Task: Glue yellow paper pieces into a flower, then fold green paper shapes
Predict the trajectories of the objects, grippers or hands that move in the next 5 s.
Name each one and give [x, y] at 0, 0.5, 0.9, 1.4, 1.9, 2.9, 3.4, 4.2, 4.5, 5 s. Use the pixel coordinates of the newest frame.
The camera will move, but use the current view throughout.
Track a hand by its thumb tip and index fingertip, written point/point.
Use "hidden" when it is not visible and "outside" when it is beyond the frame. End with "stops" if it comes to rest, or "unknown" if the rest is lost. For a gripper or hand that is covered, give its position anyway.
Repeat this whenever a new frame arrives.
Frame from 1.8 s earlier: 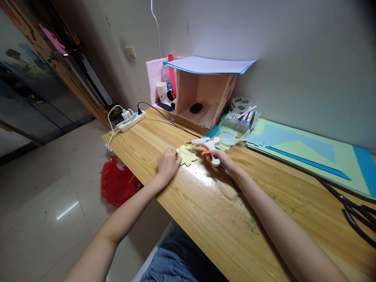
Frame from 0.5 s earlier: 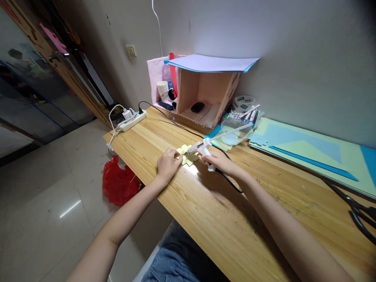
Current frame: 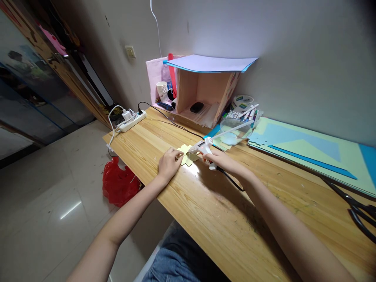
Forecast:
white hot glue gun: [204, 147] [208, 144] [215, 142] [215, 142] [214, 142] [213, 141] [207, 149] [206, 148] [207, 148] [210, 148]
right hand: [203, 156]/[205, 162] [209, 151]/[207, 157] [217, 146]/[209, 150] [216, 147]/[208, 151] [215, 148]/[208, 152] [215, 148]/[209, 154] [206, 161]/[210, 166] [206, 160]/[211, 164] [208, 159]/[215, 165] [210, 159]/[210, 165]

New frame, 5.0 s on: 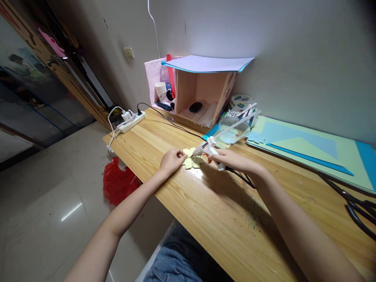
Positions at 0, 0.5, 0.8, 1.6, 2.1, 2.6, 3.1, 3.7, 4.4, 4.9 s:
white hot glue gun: [209, 147] [214, 143] [215, 142] [216, 142] [223, 133] [220, 132] [207, 143] [207, 145] stops
yellow paper flower: [192, 158] [192, 158] [192, 158] [192, 158] [192, 158] [189, 150] [185, 152] [185, 153] [187, 152] [188, 153]
left hand: [187, 156]/[184, 158] [188, 157]/[185, 158] [189, 156]/[184, 158] [189, 156]/[183, 158] [186, 158]/[180, 153] [184, 145]/[180, 144] [181, 142]/[181, 144] [181, 143]/[181, 144] [181, 143]/[183, 146] [176, 139]/[183, 146]
right hand: [209, 157]/[209, 163] [215, 152]/[215, 159] [218, 151]/[215, 158] [219, 151]/[216, 157] [223, 139]/[223, 148] [221, 138]/[213, 144] [209, 149]/[206, 156] [209, 151]/[203, 157] [204, 154]/[199, 160] [205, 150]/[201, 157]

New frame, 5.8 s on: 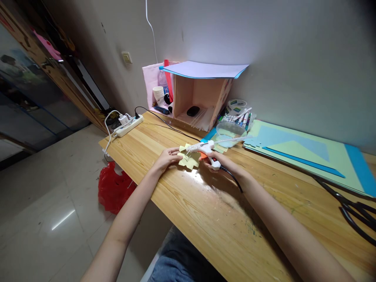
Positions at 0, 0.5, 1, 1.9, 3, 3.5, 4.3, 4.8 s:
white hot glue gun: [205, 149] [208, 145] [211, 145] [214, 142] [177, 137] stops
yellow paper flower: [189, 157] [189, 157] [187, 155] [187, 155] [208, 169] [292, 185] [296, 187] [301, 186]
left hand: [183, 158]/[185, 149] [183, 157]/[184, 148] [181, 155]/[181, 147] [180, 156]/[182, 148] [207, 166]/[207, 162] [299, 185]/[287, 180] [301, 190]/[293, 187] [303, 193]/[292, 180]
right hand: [206, 154]/[201, 160] [210, 151]/[204, 156] [211, 152]/[207, 157] [214, 147]/[208, 152] [193, 151]/[195, 146] [307, 191]/[292, 188] [307, 192]/[295, 186] [313, 193]/[297, 187]

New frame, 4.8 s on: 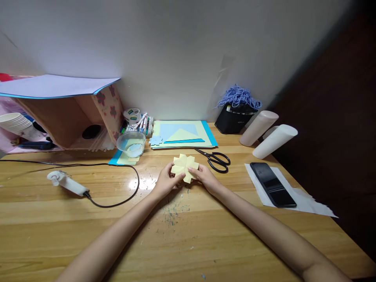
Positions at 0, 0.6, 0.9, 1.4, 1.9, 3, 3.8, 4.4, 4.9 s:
yellow paper flower: [184, 168] [186, 169] [184, 171] [187, 185] [186, 186] [187, 185] [183, 170] [174, 162] [178, 164]
small light blue paper flower: [156, 141] [156, 141] [156, 141] [156, 141] [156, 141] [156, 141] [156, 141] [155, 141] [175, 144]
left hand: [185, 174]/[181, 165] [179, 169]/[174, 160] [178, 168]/[176, 175] [184, 177]/[181, 182] [185, 178]/[183, 183] [184, 177]/[183, 180] [180, 170]/[181, 171] [168, 161]/[173, 161] [171, 163]/[175, 163]
right hand: [189, 169]/[185, 168] [188, 173]/[183, 170] [187, 174]/[184, 171] [187, 172]/[190, 176] [187, 171]/[188, 175] [190, 166]/[191, 177] [191, 165]/[188, 167] [153, 144]/[155, 137] [176, 143]/[177, 137]

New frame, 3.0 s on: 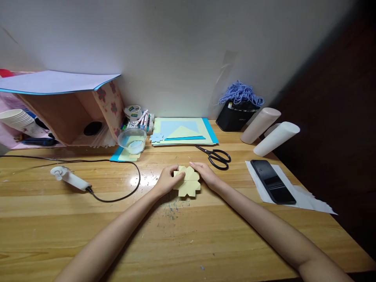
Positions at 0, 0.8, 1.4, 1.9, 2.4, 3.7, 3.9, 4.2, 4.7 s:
yellow paper flower: [187, 181] [182, 165] [168, 156] [174, 159] [178, 159] [179, 166] stops
small light blue paper flower: [157, 138] [157, 138] [154, 137] [173, 140] [191, 147] [181, 165] stops
left hand: [184, 173]/[184, 177] [181, 166]/[182, 168] [169, 158]/[174, 158] [171, 159]/[176, 160] [177, 166]/[181, 160] [180, 166]/[183, 163] [180, 166]/[182, 164] stops
right hand: [191, 163]/[191, 173] [192, 162]/[189, 163] [154, 141]/[156, 134] [177, 140]/[177, 134] [196, 147]/[198, 142] [186, 168]/[185, 160] [186, 166]/[186, 158] [186, 163]/[185, 154] [186, 166]/[184, 165]

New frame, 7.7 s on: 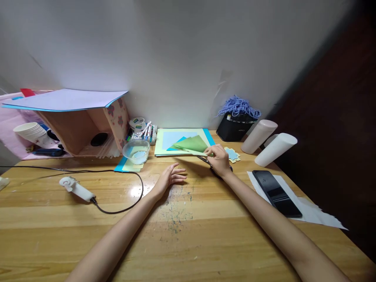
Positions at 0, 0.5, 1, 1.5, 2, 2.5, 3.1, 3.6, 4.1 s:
light green creased paper square: [194, 143] [196, 130] [188, 178] [188, 180] [192, 179] stops
left hand: [173, 164]/[179, 163] [173, 167]/[181, 166] [180, 178]/[185, 173] [187, 182]/[185, 174] [184, 178]/[190, 177] [187, 179]/[185, 176] [185, 176]/[184, 180] stops
right hand: [207, 154]/[207, 157] [204, 135]/[209, 139] [196, 197]/[190, 190] [205, 190]/[201, 190] [204, 180]/[200, 177] [204, 178]/[205, 174] [205, 176]/[206, 173] stops

